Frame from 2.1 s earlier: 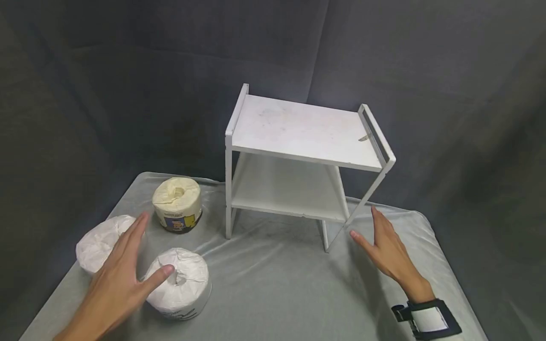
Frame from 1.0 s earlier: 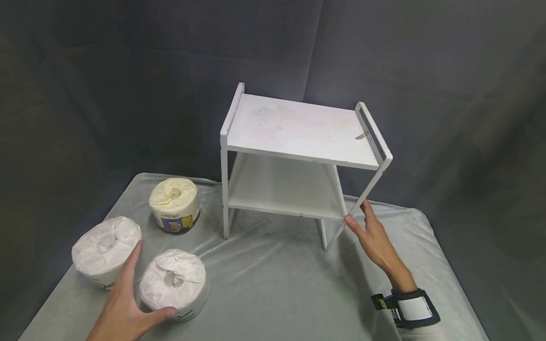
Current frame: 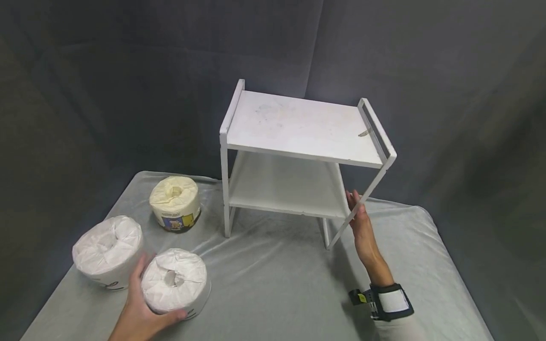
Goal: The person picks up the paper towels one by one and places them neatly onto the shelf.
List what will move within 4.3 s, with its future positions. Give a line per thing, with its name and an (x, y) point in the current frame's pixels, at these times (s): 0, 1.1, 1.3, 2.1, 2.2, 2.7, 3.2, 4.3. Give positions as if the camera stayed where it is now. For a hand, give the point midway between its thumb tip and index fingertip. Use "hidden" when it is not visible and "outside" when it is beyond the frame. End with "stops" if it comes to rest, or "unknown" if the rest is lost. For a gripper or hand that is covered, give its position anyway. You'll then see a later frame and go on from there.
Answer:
white wrapped paper roll with black print: (177, 283) (178, 282) (180, 282) (181, 281) (180, 281) (180, 280) (182, 274) (196, 259)
left hand: (172, 275) (180, 275) (181, 274) (183, 271) (183, 272) (183, 271) (184, 264) (197, 249)

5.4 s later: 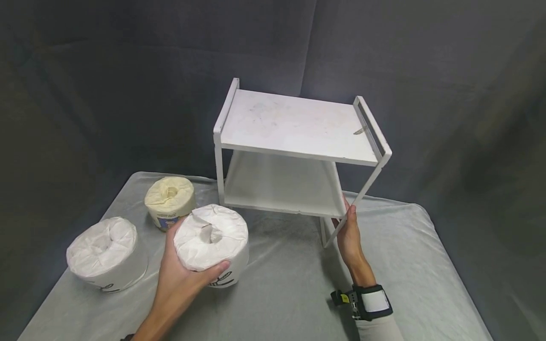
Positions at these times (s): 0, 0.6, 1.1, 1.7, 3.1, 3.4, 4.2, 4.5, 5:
white wrapped paper roll with black print: (212, 245) (229, 234) (240, 227) (256, 216) (275, 193) (280, 190) (289, 185) (293, 182) (301, 179)
left hand: (214, 235) (229, 223) (241, 216) (254, 205) (273, 182) (276, 178) (285, 169) (288, 168) (297, 160)

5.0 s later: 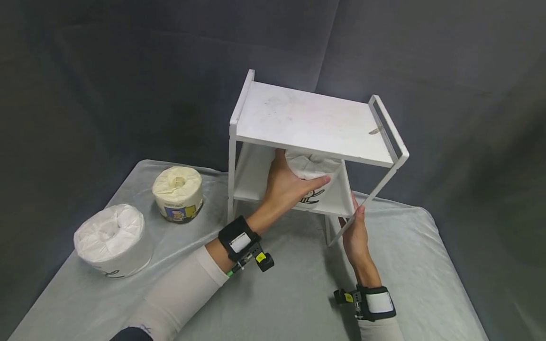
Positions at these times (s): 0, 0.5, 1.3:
white wrapped paper roll with black print: (312, 176) (325, 173) (338, 173)
left hand: (310, 157) (324, 156) (340, 156)

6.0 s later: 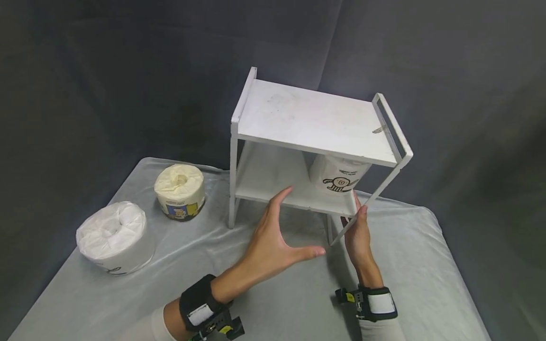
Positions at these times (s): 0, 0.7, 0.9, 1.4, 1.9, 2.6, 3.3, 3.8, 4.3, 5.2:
left hand: (307, 213) (280, 227) (272, 229) (232, 220) (188, 223) (136, 237) (107, 252) (113, 253) (120, 243) (123, 234)

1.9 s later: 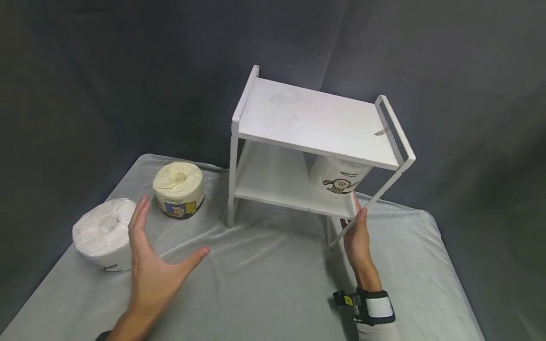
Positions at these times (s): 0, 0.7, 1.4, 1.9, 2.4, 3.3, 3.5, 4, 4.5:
left hand: (186, 222) (133, 236) (103, 249) (109, 250) (117, 241) (120, 232) stops

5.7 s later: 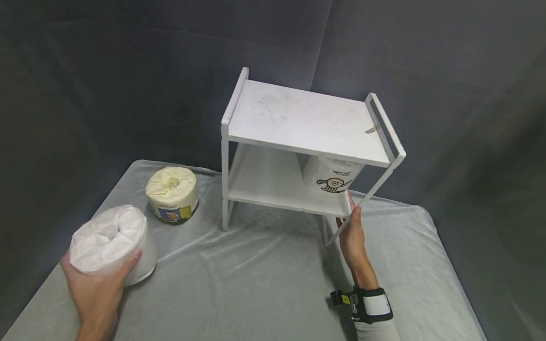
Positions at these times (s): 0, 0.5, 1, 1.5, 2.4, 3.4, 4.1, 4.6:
large white wrapped paper roll: (113, 246) (131, 253) (144, 255) (156, 258) (179, 256) (211, 245) (239, 229) (249, 219)
left hand: (121, 242) (138, 246) (150, 249) (163, 252) (184, 250) (214, 239) (238, 222) (247, 212)

